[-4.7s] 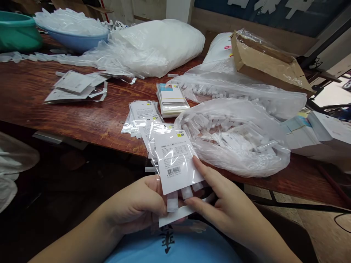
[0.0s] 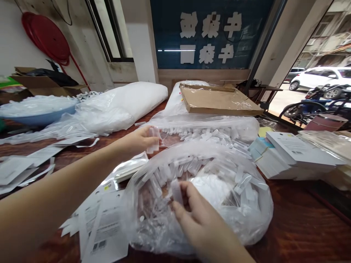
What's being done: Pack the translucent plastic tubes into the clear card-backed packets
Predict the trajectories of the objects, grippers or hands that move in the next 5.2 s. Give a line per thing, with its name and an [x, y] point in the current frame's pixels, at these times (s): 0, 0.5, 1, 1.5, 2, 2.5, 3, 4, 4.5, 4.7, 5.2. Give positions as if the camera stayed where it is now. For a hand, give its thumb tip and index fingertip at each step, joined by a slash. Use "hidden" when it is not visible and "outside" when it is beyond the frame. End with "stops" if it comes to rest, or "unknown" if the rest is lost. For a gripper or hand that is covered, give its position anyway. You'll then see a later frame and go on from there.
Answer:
clear card-backed packet: [108, 227] [108, 227] [108, 227] [118, 228] [107, 227] [86, 256] outside outside outside outside outside
bunch of translucent plastic tubes: [177, 193] outside outside outside outside outside outside outside outside outside outside
left hand: [161, 138]/[162, 137] outside/[152, 245] outside outside/[111, 234] outside/[103, 249] outside/[93, 253] outside unknown
right hand: [175, 203]/[170, 191] outside outside outside outside outside outside outside unknown

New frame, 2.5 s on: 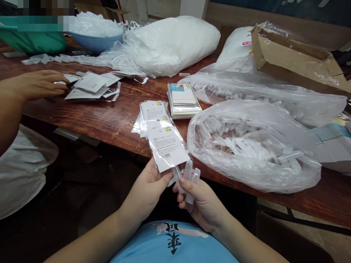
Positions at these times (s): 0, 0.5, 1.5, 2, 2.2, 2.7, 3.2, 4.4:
clear card-backed packet: [167, 149] [177, 157] [185, 176] [193, 179] [194, 179] [196, 183] [187, 180] [190, 174]
bunch of translucent plastic tubes: [187, 181] [190, 203] [197, 220] [203, 229] [205, 232] [204, 234] [193, 226] hidden
left hand: [177, 169]/[174, 149] [186, 198]/[189, 176] [175, 230]/[200, 196] [191, 239]/[211, 203] [196, 236]/[215, 207] [187, 241]/[212, 209] [181, 238]/[205, 206] [189, 237]/[211, 197]
right hand: [179, 178]/[176, 181] [182, 205]/[175, 216] [209, 215]/[207, 196] unknown

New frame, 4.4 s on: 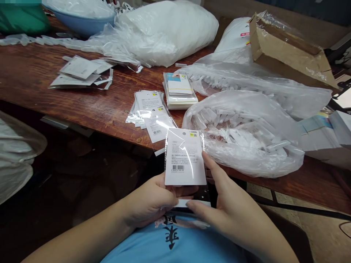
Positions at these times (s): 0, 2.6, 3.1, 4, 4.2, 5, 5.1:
clear card-backed packet: [185, 159] hidden hidden hidden hidden [26, 73] [26, 73]
clear card-backed packet: [159, 123] [159, 123] [159, 123] [159, 123] [159, 123] [169, 135] [169, 137]
bunch of translucent plastic tubes: hidden hidden hidden [240, 172] [219, 183] [182, 180] [180, 179]
right hand: [195, 190]/[202, 151] [250, 140]/[238, 133] [253, 140]/[241, 135] [252, 169]/[230, 165] [220, 177]/[202, 174] [181, 191]/[168, 187] [179, 191]/[166, 189]

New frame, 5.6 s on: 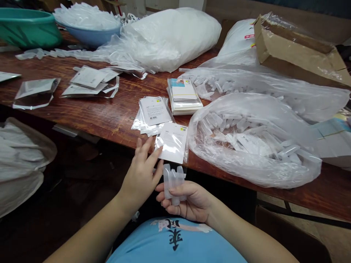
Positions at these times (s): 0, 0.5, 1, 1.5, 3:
clear card-backed packet: [172, 143] [168, 141] [166, 147] [172, 152] [189, 188]
bunch of translucent plastic tubes: [174, 183] [170, 178] [174, 187] [183, 189] [190, 228]
left hand: [160, 162]/[162, 146] [162, 161]/[161, 159] [171, 177]/[176, 169] [179, 183]/[179, 167] [183, 242]/[204, 211]
right hand: [171, 190]/[157, 189] [167, 183]/[157, 181] [176, 191]/[161, 193] [180, 194]/[173, 193] [204, 235]/[209, 185]

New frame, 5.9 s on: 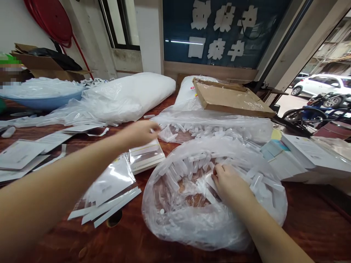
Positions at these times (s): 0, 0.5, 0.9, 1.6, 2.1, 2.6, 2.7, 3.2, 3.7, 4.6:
clear card-backed packet: [110, 180] [110, 180] [110, 180] [110, 180] [110, 180] [110, 175] [110, 175] [112, 213] [133, 260] outside
bunch of translucent plastic tubes: hidden [217, 165] [223, 164] outside outside outside outside outside outside outside
left hand: [160, 131]/[160, 130] [190, 124]/[187, 122] unknown
right hand: [215, 174]/[214, 171] [222, 171]/[217, 162] [225, 169]/[220, 160] outside/[168, 256] outside outside outside unknown

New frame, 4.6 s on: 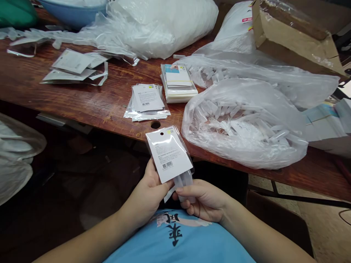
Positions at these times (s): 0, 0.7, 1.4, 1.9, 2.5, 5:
clear card-backed packet: [169, 154] [178, 161] [181, 162] [182, 162] [182, 165] hidden
bunch of translucent plastic tubes: [184, 186] [194, 197] [189, 204] [191, 193] hidden hidden
left hand: [177, 176]/[162, 150] [174, 202]/[192, 174] [181, 206]/[197, 179] [185, 209]/[199, 183] [174, 217]/[198, 183] [240, 69]/[234, 73]
right hand: [178, 190]/[174, 190] [196, 218]/[195, 175] [189, 236]/[198, 169] [186, 199]/[197, 154] [196, 185]/[191, 152] [241, 99]/[236, 99]

